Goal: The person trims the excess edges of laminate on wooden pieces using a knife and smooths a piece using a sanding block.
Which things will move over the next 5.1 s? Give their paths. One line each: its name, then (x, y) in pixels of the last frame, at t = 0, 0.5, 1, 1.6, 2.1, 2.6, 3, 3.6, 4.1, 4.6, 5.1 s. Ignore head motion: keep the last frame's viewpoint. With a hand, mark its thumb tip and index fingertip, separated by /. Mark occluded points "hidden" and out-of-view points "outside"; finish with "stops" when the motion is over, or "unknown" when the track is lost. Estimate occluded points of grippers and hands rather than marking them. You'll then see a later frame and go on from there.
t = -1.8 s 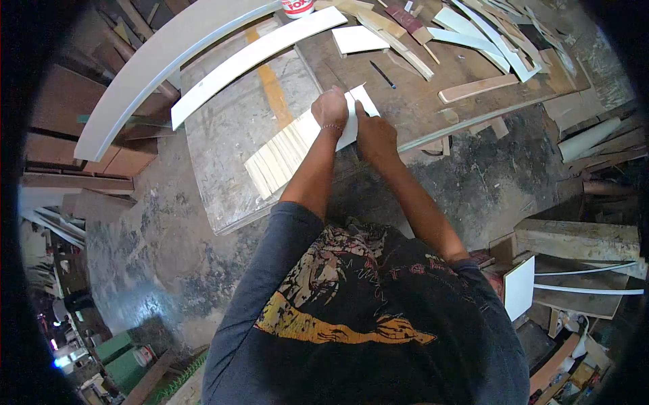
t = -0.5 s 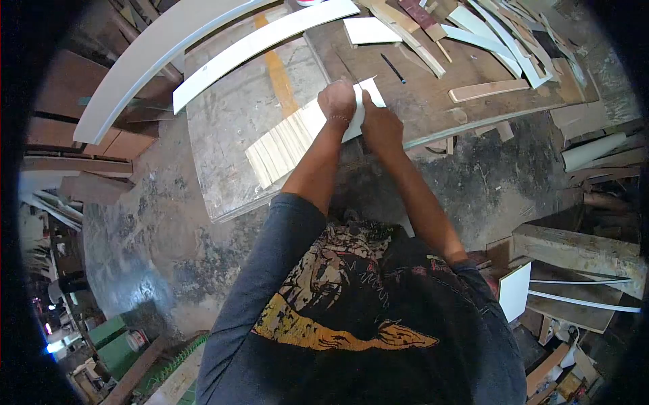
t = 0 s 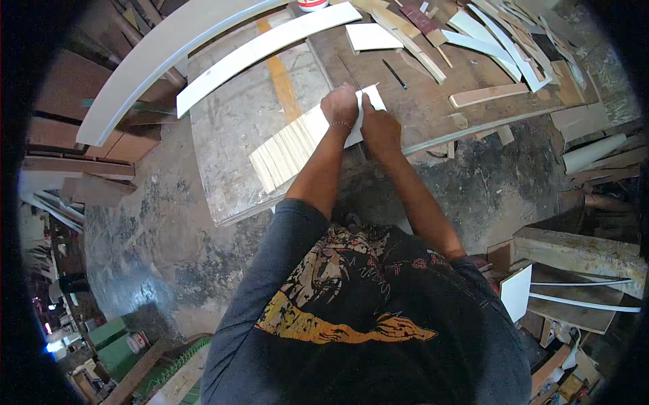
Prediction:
white laminated wood panel: (360, 111) (361, 113) (360, 114) (351, 112) (355, 115) (353, 115) (351, 117) (347, 118) (337, 125) (379, 126) (419, 123)
long thin blade tool with black handle: (351, 77) (355, 80) (360, 87) (358, 101) (359, 99) (354, 90) (349, 84) (346, 81) (335, 86) (358, 95) (393, 99)
striped wood-grain board: (288, 150) (288, 150) (288, 150) (288, 150) (288, 150) (288, 150) (288, 150) (288, 150) (288, 150) (346, 190) (399, 190)
left hand: (348, 84)/(345, 100) (347, 84)/(345, 100) (347, 85)/(346, 100) (334, 84)/(333, 98) (342, 84)/(342, 97) (341, 84)/(340, 94) (341, 83)/(341, 98) (340, 86)/(337, 96) (320, 97)/(317, 117) (345, 108)/(346, 127) (392, 107)/(388, 127)
right hand: (370, 113)/(369, 93) (373, 123)/(373, 100) (378, 128)/(376, 100) (375, 144)/(375, 119) (376, 145)/(376, 117) (373, 134)/(371, 108) (368, 128)/(365, 103) (363, 118)/(360, 93) (359, 117)/(350, 94) (398, 101)/(380, 86) (425, 101)/(411, 83)

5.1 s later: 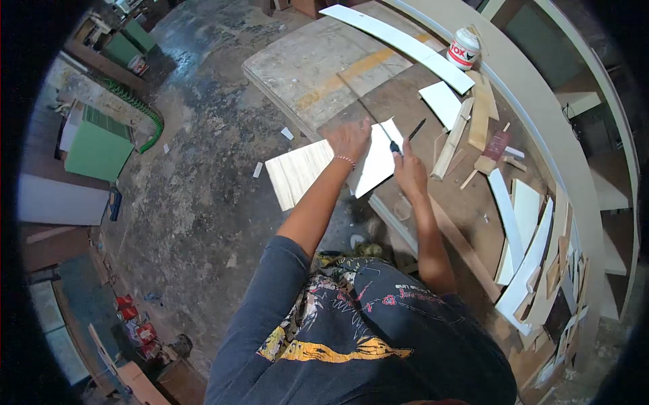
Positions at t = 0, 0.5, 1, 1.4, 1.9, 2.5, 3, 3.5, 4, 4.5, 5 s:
white laminated wood panel: (372, 159) (391, 149) (393, 150) (395, 148) (378, 148) (404, 140) (377, 144) (390, 147) (404, 146) stops
long thin blade tool with black handle: (379, 124) (393, 114) (397, 116) (397, 116) (384, 116) (413, 111) (388, 118) (403, 123) (418, 121) (422, 123) (425, 134)
striped wood-grain board: (305, 171) (332, 170) (329, 173) (341, 167) (326, 176) (355, 156) (319, 163) (331, 159) (343, 159) stops
left hand: (367, 120)/(354, 133) (386, 112)/(370, 120) (370, 136)/(348, 129) (412, 177)/(384, 131) (383, 176)/(370, 128) (412, 168)/(401, 121) (379, 177)/(370, 128) (388, 182)/(385, 131) (407, 176)/(402, 128) (418, 173)/(408, 131) (419, 175)/(417, 149)
right hand: (396, 155)/(408, 139) (422, 140)/(431, 127) (421, 142)/(433, 136) (414, 143)/(426, 141) (403, 144)/(412, 142) (429, 139)/(437, 140) (400, 149)/(410, 147) (416, 150)/(431, 145) (432, 150)/(439, 145) (437, 156)/(449, 145) (439, 230)/(457, 200)

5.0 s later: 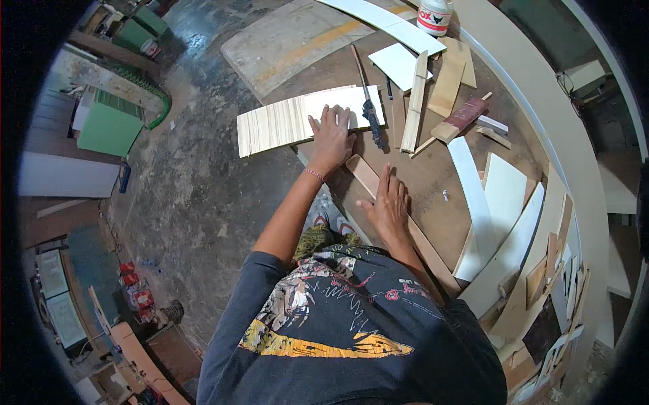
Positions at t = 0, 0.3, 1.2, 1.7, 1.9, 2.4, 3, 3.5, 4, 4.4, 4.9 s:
long brown wooden strip: (408, 225) (409, 218) (411, 129) (480, 104) (478, 117) (511, 139) (500, 173) stops
left hand: (351, 138)/(345, 110) (348, 130)/(338, 118) (389, 63)/(389, 71) (485, 142)/(473, 152) (485, 138)/(475, 147) (456, 162)/(452, 166) (361, 95)/(359, 89) (354, 102)/(342, 85) (355, 99)/(344, 89) (352, 84)/(341, 90) (349, 79)/(342, 94)
right hand: (368, 199)/(390, 165) (375, 188)/(392, 156) (410, 182)/(448, 161) (457, 169)/(496, 159) (458, 187)/(498, 179) (499, 175)/(515, 178) (380, 117)/(389, 112) (368, 113)/(376, 108) (365, 108)/(372, 107) (365, 114)/(367, 93) (367, 122)/(369, 98)

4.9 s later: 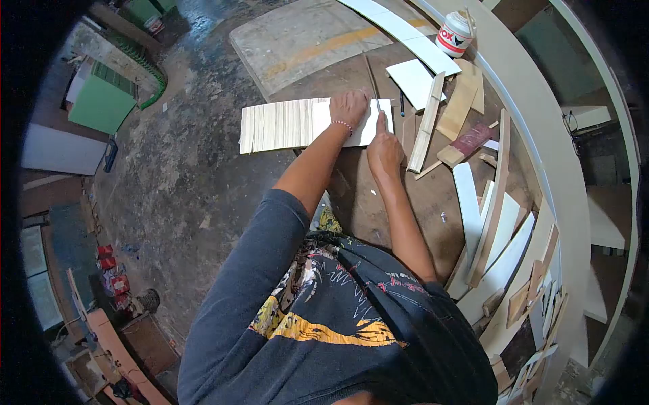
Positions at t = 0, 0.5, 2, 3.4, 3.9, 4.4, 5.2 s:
white laminated wood panel: (357, 123) (358, 124) (367, 156) (375, 179) stops
long thin blade tool with black handle: (376, 97) (379, 101) (395, 156) (410, 182) (406, 187) (406, 195) (404, 168)
left hand: (367, 90)/(356, 103) (363, 93)/(356, 105) (372, 146)/(370, 134) (382, 168)/(385, 161) (382, 171)/(387, 160) (381, 161)/(384, 156) (385, 166)/(387, 161)
right hand: (380, 137)/(385, 113) (381, 141)/(386, 116) (386, 205)/(400, 177) (405, 210)/(414, 189) (403, 202)/(403, 202) (403, 215)/(404, 217) (401, 182)/(399, 185)

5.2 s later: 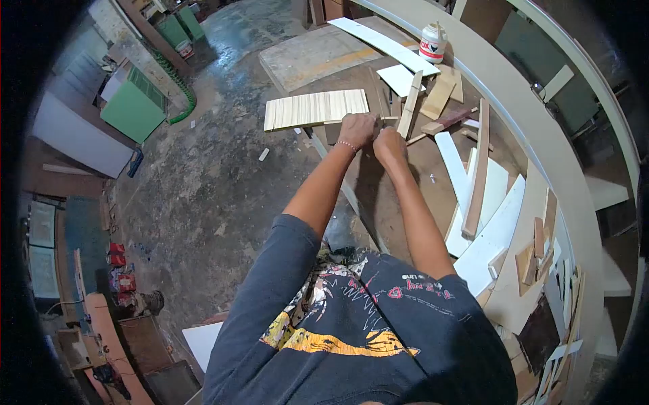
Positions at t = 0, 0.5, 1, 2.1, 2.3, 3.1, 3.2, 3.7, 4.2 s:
right hand: (383, 131)/(384, 138) (384, 141)/(389, 146) (386, 143)/(388, 144) (387, 145)/(391, 151) (384, 131)/(387, 140) (384, 138)/(389, 145) (385, 137)/(390, 144) (387, 129)/(389, 132) (386, 129)/(388, 131)

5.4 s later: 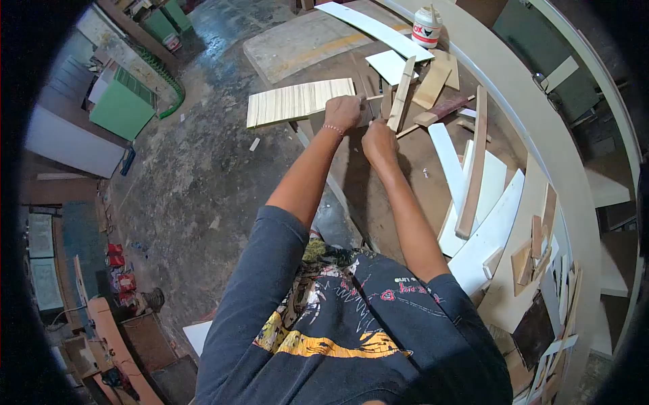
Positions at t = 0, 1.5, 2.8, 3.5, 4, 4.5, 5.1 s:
white laminated wood panel: (347, 112) (350, 112) (346, 151) (343, 147) stops
long thin blade tool with black handle: (368, 105) (373, 110) (374, 155) (373, 149) (368, 142) stops
left hand: (359, 106)/(360, 102) (357, 106)/(353, 109) (358, 138)/(357, 138) (356, 142)/(356, 132) (355, 136)/(354, 134) stops
right hand: (373, 124)/(377, 128) (380, 130)/(381, 135) (376, 180)/(382, 182) (380, 176)/(385, 176) stops

